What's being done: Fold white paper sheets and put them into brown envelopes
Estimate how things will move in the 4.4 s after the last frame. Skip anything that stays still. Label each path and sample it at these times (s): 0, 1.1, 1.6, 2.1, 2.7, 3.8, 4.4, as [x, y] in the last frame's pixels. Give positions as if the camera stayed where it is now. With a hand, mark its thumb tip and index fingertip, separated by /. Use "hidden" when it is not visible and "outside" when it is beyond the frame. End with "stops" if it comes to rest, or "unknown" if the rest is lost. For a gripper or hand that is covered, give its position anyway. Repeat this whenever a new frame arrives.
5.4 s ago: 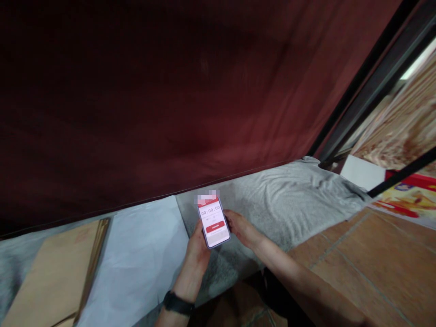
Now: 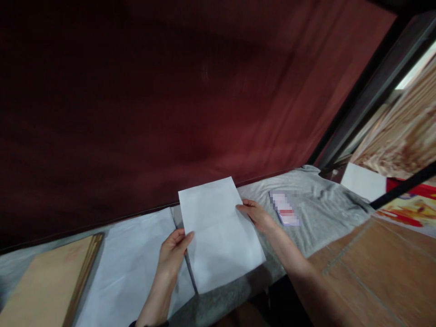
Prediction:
white paper sheet: [219, 230] [222, 243] [224, 245] [223, 244] [222, 242] [224, 240] [228, 241]
left hand: [197, 233]/[192, 234] [213, 246]/[207, 232] [228, 263]/[214, 241] [211, 265]/[199, 246] [232, 296]/[223, 260] [205, 288]/[227, 267] [217, 291]/[229, 269]
right hand: [237, 207]/[235, 208] [223, 252]/[218, 235] [234, 240]/[228, 225] [235, 240]/[230, 225] [243, 251]/[235, 234] [261, 253]/[244, 243] [266, 277]/[245, 262]

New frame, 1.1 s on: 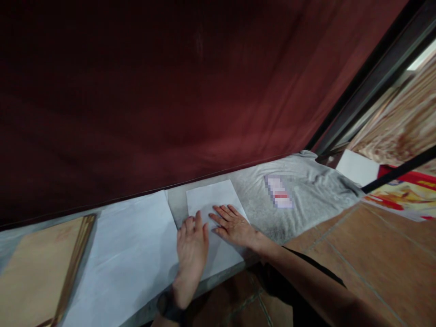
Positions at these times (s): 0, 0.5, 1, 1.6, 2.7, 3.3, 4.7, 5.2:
left hand: [206, 226]/[201, 214] [221, 242]/[207, 223] [204, 243]/[192, 227] [224, 270]/[216, 240] [198, 264]/[220, 245] [209, 266]/[221, 247] [188, 265]/[207, 253] [197, 239]/[198, 238]
right hand: [217, 232]/[211, 217] [227, 222]/[221, 208] [229, 222]/[223, 207] [235, 231]/[229, 216] [253, 233]/[237, 224] [256, 254]/[237, 241] [249, 241]/[239, 243] [240, 219]/[243, 224]

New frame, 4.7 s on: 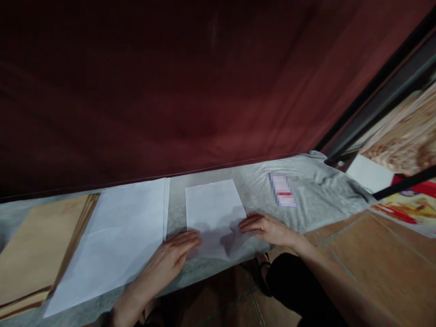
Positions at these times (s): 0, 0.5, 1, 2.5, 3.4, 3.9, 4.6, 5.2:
white paper sheet: [215, 215] [214, 209] [211, 202] [210, 202] [214, 199] [212, 202] stops
left hand: [184, 252]/[204, 242] [195, 227]/[196, 227] [189, 210]/[187, 220] [190, 211]/[188, 216] [214, 204]/[208, 193] [207, 204]/[196, 192] [202, 206]/[195, 194] [200, 205]/[192, 194]
right hand: [248, 235]/[238, 235] [241, 212]/[243, 219] [235, 200]/[237, 203] [225, 196]/[225, 183] [213, 208]/[209, 194] [221, 198]/[224, 186] [206, 201]/[207, 188] [221, 196]/[224, 184]

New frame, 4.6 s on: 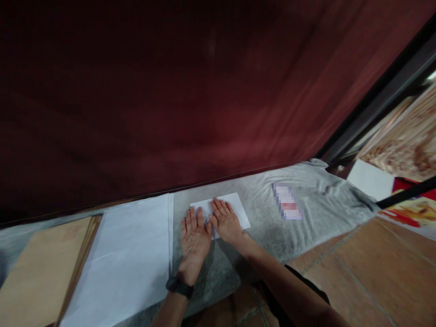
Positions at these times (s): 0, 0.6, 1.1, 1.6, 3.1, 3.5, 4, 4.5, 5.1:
white paper sheet: [218, 216] [216, 217] [217, 216] [217, 216] [213, 222] [217, 237] stops
left hand: [208, 222]/[200, 209] [205, 222]/[197, 210] [217, 220]/[211, 207] [206, 224]/[197, 210] [203, 230]/[200, 222] [208, 235]/[206, 230] [199, 234]/[195, 231] [217, 230]/[209, 214] [210, 253]/[209, 230]
right hand: [211, 216]/[211, 203] [225, 210]/[228, 197] [226, 210]/[228, 197] [238, 207]/[241, 198] unknown

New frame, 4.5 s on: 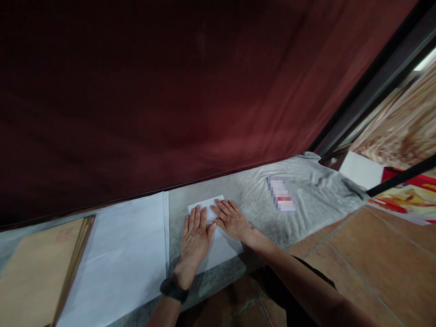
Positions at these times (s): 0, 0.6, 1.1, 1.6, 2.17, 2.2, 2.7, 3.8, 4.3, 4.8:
white paper sheet: [214, 233] [214, 231] [214, 230] [212, 225] [210, 218] [210, 218] [210, 217] [214, 234] [215, 235] [218, 236]
left hand: [214, 225]/[206, 210] [207, 248]/[205, 226] [201, 267]/[216, 245] [192, 254]/[206, 242] [198, 235]/[196, 238] [197, 235]/[196, 236] [198, 236]/[200, 236] [206, 229]/[199, 214] [205, 228]/[195, 213] unknown
right hand: [217, 222]/[212, 208] [228, 215]/[224, 204] [228, 215]/[224, 203] [233, 216]/[224, 210] [232, 220]/[228, 224] [231, 220]/[228, 223] unknown

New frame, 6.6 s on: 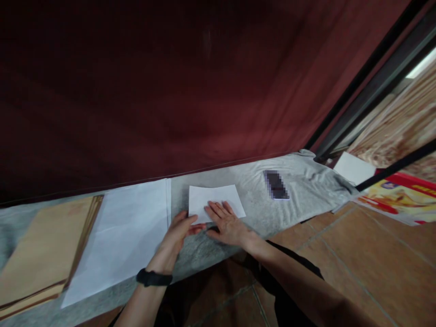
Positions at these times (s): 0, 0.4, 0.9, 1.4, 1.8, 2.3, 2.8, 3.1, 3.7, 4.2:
white paper sheet: [216, 203] [207, 180] [209, 202] [207, 211] stops
right hand: [209, 228]/[207, 207] [224, 191]/[217, 184] [230, 194]/[230, 190] [222, 210]/[220, 196] [212, 214]/[209, 202] [219, 210]/[216, 198] [229, 202]/[229, 191] [212, 206]/[210, 195] [213, 206]/[213, 194] [224, 204]/[225, 192]

